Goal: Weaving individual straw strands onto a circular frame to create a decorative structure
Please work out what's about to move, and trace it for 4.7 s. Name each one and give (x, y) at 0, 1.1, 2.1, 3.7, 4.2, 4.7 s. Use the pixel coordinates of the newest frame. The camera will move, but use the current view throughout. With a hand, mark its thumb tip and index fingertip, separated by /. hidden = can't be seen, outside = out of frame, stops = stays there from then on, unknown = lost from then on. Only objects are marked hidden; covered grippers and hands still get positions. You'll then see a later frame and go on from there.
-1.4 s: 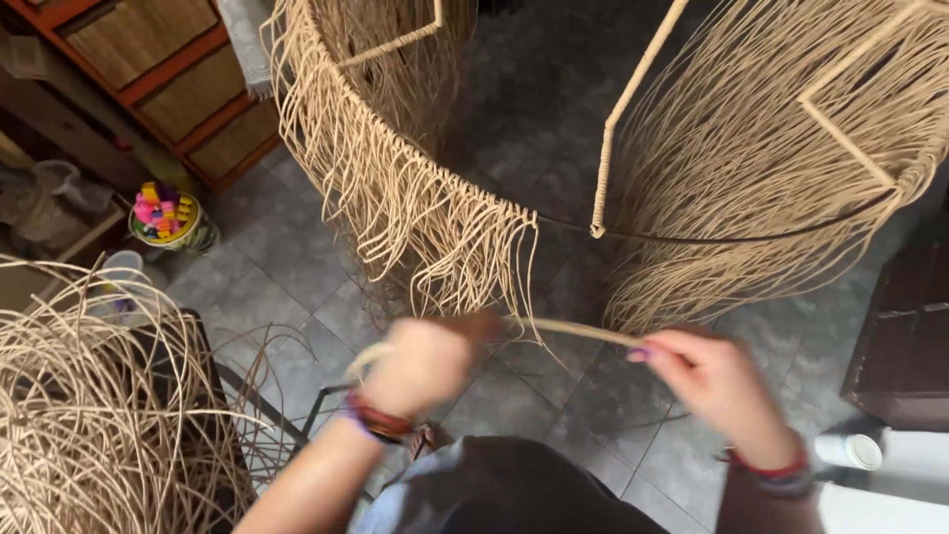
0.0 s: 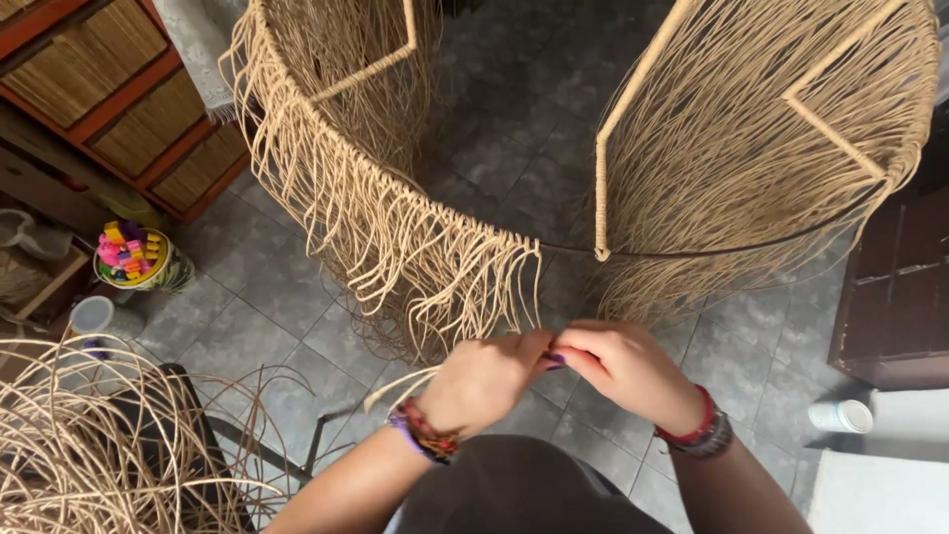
thin tan straw strand: (549, 347) (532, 177) (559, 286) (549, 283) (539, 297) (526, 282)
left hand: (539, 365)/(539, 342) (537, 329)/(549, 314) (555, 306)/(567, 305) (483, 254)/(501, 267) (414, 264)/(432, 258) (396, 272)/(387, 286)
right hand: (560, 344)/(560, 361) (623, 220)/(614, 202) (568, 308)/(566, 306) (547, 300)/(539, 303) (545, 292)/(531, 303) (546, 287)/(527, 298)

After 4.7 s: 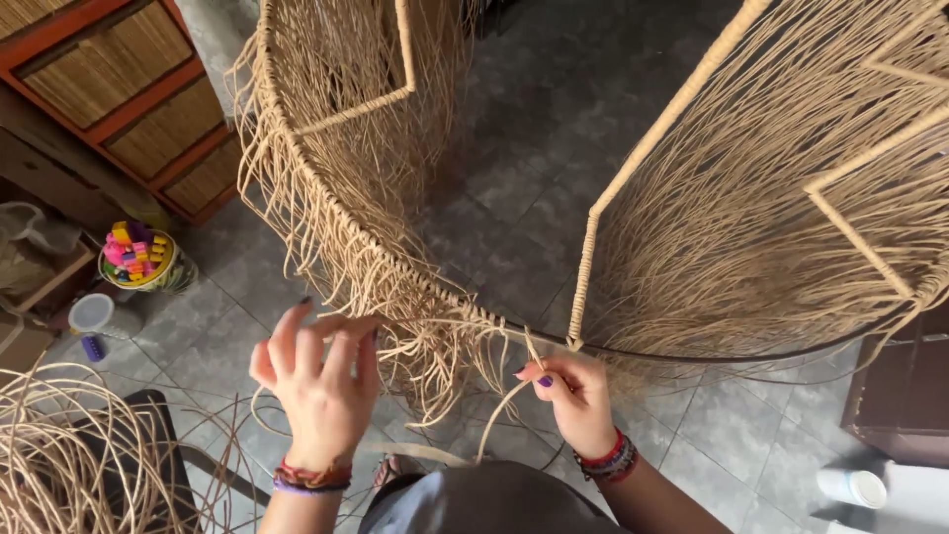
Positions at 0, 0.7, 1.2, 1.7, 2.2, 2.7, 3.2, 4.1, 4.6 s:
thin tan straw strand: (522, 363) (489, 376) (496, 352) (505, 333) (507, 353) (503, 353) (491, 364) hidden hidden
left hand: (383, 341)/(372, 357) (521, 360)/(537, 344) (495, 283)/(505, 290) (512, 269)/(520, 302) (475, 224)/(475, 281) (491, 363)/(507, 394) (476, 411)/(473, 435) (477, 443)/(478, 388) outside
right hand: (543, 370)/(522, 378) (530, 372)/(518, 358) (515, 372)/(496, 374) (518, 365)/(510, 378) (510, 374)/(518, 415) (510, 398)/(506, 411) (531, 359)/(533, 347) (515, 394)/(505, 352) outside

